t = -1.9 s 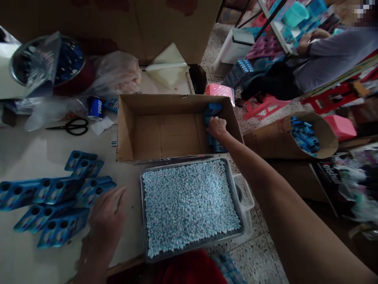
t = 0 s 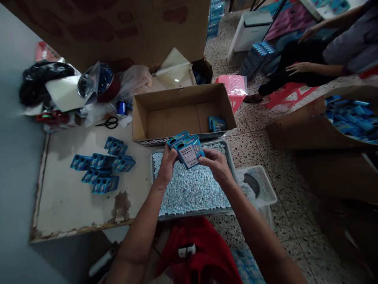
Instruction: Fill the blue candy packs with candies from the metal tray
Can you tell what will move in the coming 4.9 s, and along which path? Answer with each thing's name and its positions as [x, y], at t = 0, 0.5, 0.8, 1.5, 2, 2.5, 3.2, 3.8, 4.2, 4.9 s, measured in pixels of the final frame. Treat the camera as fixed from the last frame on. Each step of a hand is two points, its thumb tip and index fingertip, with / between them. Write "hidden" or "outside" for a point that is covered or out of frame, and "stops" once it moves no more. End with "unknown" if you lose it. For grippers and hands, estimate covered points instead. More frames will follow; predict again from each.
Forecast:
blue candy pack: [179, 143] [179, 187] [176, 183] [169, 177] [174, 178] [172, 179] [173, 174] [184, 170] [187, 175] [179, 178]
blue candy pack: [191, 152] [192, 189] [184, 182] [172, 172] [175, 171] [173, 172] [174, 166] [179, 163] [185, 166] [179, 171]
handful of pale blue candies: hidden hidden hidden hidden [194, 174] [189, 177] [182, 177] [197, 178] [207, 179] [193, 172]
left hand: [177, 146]/[179, 143] [174, 211]/[173, 181] unknown
right hand: [197, 158]/[197, 150] [194, 186]/[186, 187] unknown

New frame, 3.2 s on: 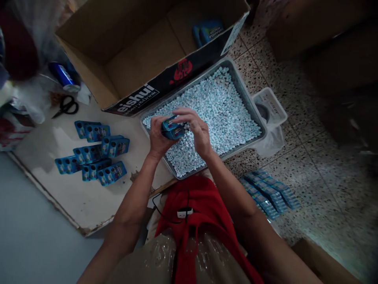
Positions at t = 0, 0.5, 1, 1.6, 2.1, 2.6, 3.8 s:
blue candy pack: [173, 133] [184, 124] [191, 127] [183, 135] [178, 134] [172, 137] [179, 137]
blue candy pack: [171, 125] [175, 120] [185, 118] [179, 127] [176, 125] [168, 128] [175, 129]
handful of pale blue candies: [188, 126] [206, 123] [216, 121] [201, 112] hidden hidden hidden
left hand: [181, 134]/[169, 119] [190, 123]/[171, 116] [195, 130]/[182, 114] [190, 138]/[181, 121] [184, 140]/[173, 121] [179, 144]/[162, 121] [184, 142]/[171, 126]
right hand: [197, 119]/[179, 125] [207, 131]/[208, 124] [228, 110]/[214, 108] [219, 98]/[199, 105] [206, 109]/[196, 118] [192, 105]/[197, 104] [203, 116]/[200, 119]

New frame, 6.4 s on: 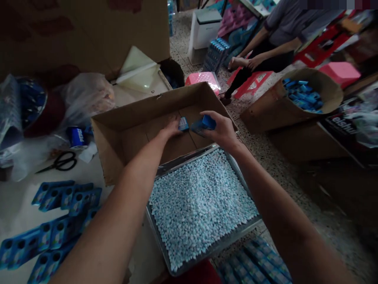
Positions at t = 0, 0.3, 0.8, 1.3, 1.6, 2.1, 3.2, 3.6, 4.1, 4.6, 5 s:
blue candy pack: hidden [171, 118] [197, 213] [215, 221] [211, 223] [203, 223] [184, 215] [182, 215] [182, 213] [172, 206] [181, 191]
blue candy pack: [204, 124] [224, 148] [243, 192] [237, 226] [220, 236] [205, 240] [191, 226] [188, 226] [187, 228] [178, 216] [191, 197]
handful of pale blue candies: hidden hidden hidden hidden hidden hidden hidden [210, 218] [209, 224] [214, 219] [217, 214]
right hand: [203, 131]/[201, 115] [230, 156]/[235, 135] [239, 195]/[237, 199] [241, 219]/[236, 225] [223, 236]/[222, 244] [202, 241]/[205, 245] unknown

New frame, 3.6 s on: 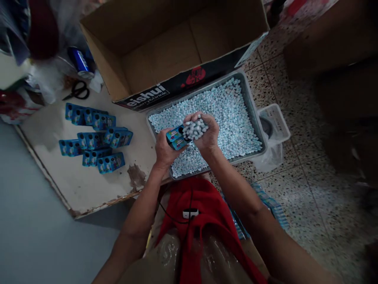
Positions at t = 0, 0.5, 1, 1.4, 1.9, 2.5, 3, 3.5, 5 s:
blue candy pack: [175, 135] [174, 133] [165, 126] [177, 120] [183, 119] [179, 127] [174, 124] [175, 125] [167, 134]
blue candy pack: [179, 143] [177, 141] [170, 134] [185, 124] [185, 128] [182, 135] [179, 132] [179, 133] [168, 143]
handful of pale blue candies: [195, 128] [190, 126] [197, 126] [202, 125] [208, 125] [188, 123] hidden hidden [203, 129]
left hand: [187, 144]/[171, 130] [188, 145]/[174, 128] [181, 136]/[162, 122] [194, 124]/[173, 118] [192, 132]/[181, 114] [189, 140]/[180, 123] [188, 136]/[173, 121] [188, 137]/[173, 121] [176, 153]/[165, 132]
right hand: [203, 111]/[194, 121] [200, 107]/[188, 123] [209, 135]/[201, 134] [211, 135]/[215, 129] [218, 117]/[210, 118] [206, 113]/[188, 118] [217, 113]/[222, 107] unknown

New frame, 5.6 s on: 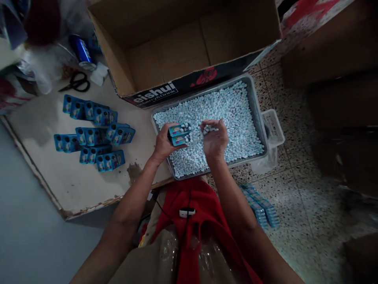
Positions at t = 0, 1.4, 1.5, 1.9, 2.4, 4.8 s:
blue candy pack: [180, 130] [166, 137] [164, 140] [170, 132] [179, 132] hidden
blue candy pack: [181, 140] [167, 148] [166, 150] [177, 140] [183, 141] hidden
handful of pale blue candies: [209, 129] hidden hidden [206, 132] [220, 131] hidden
left hand: [189, 146]/[177, 126] [173, 158]/[166, 134] [172, 159]/[165, 135] [186, 146]/[167, 129] [189, 143]/[174, 127] unknown
right hand: [220, 120]/[206, 126] [188, 134]/[194, 121] [186, 131]/[193, 120] [216, 120]/[210, 127] [226, 118]/[221, 125] [331, 198]/[317, 194]

